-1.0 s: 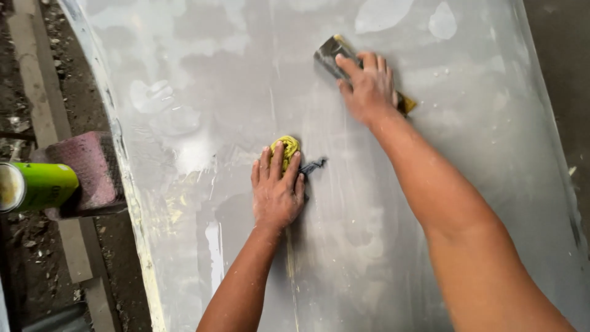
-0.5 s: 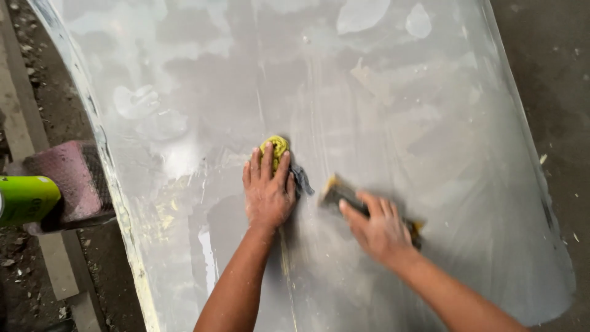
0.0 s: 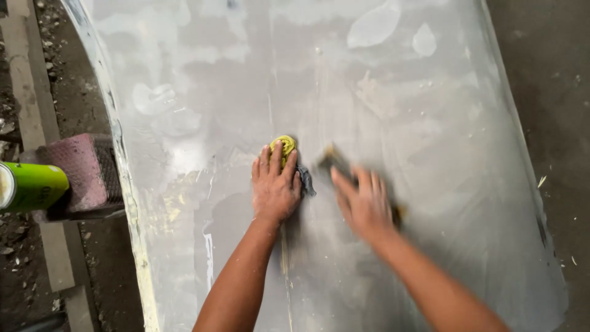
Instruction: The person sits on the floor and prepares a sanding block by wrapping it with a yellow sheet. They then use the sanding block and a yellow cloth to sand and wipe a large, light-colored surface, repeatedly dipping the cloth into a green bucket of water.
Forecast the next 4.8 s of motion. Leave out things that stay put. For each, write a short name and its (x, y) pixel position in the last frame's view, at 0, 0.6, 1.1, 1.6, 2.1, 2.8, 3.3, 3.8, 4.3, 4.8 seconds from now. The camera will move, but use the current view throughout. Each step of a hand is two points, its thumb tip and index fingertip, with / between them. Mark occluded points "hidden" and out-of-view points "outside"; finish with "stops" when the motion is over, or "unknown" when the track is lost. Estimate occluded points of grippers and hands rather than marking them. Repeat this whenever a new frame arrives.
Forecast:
dark sanding block wrapped in yellow sandpaper: (360, 185) (346, 125) (335, 124) (367, 238) (321, 114) (312, 83) (343, 159) (362, 218) (334, 90) (364, 174)
yellow and gray cloth: (287, 158) (292, 155) (289, 146) (282, 148) (277, 147) stops
left hand: (297, 176)/(294, 151) (302, 171)/(299, 147) (299, 167)/(293, 145) (292, 166)/(283, 143) (289, 165)/(279, 145) (289, 164)/(279, 144) (291, 166)/(282, 145) (289, 163)/(280, 144) (292, 166)/(285, 146) (291, 163)/(283, 141)
right hand: (340, 194)/(334, 170) (328, 135)/(325, 110) (319, 132)/(314, 108) (349, 242)/(342, 217) (307, 128)/(301, 102) (298, 96)/(294, 70) (325, 164)/(318, 139) (347, 226)/(340, 202) (320, 101)/(317, 75) (348, 179)/(341, 155)

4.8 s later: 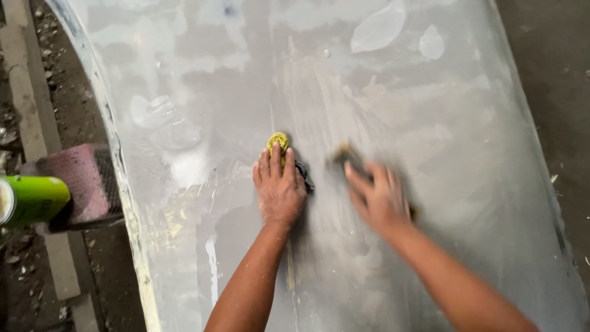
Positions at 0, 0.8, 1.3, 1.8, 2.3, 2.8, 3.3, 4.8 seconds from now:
dark sanding block wrapped in yellow sandpaper: (371, 184) (384, 142) (411, 274) (381, 121) (390, 124) (426, 295) (433, 155) (443, 148)
yellow and gray cloth: (282, 154) (308, 163) (307, 164) (306, 168) (306, 166) (312, 168) (353, 173) (367, 165)
left hand: (295, 172)/(287, 150) (322, 185)/(318, 160) (321, 183)/(316, 159) (321, 187)/(317, 162) (321, 186)/(316, 162) (328, 184)/(325, 159) (366, 195)/(362, 169) (377, 182)/(374, 159)
right hand: (353, 189)/(347, 165) (367, 151)/(366, 126) (389, 276)/(389, 250) (364, 135)/(362, 111) (374, 136)/(371, 111) (406, 290)/(406, 265) (415, 167)/(413, 139) (423, 157)/(423, 129)

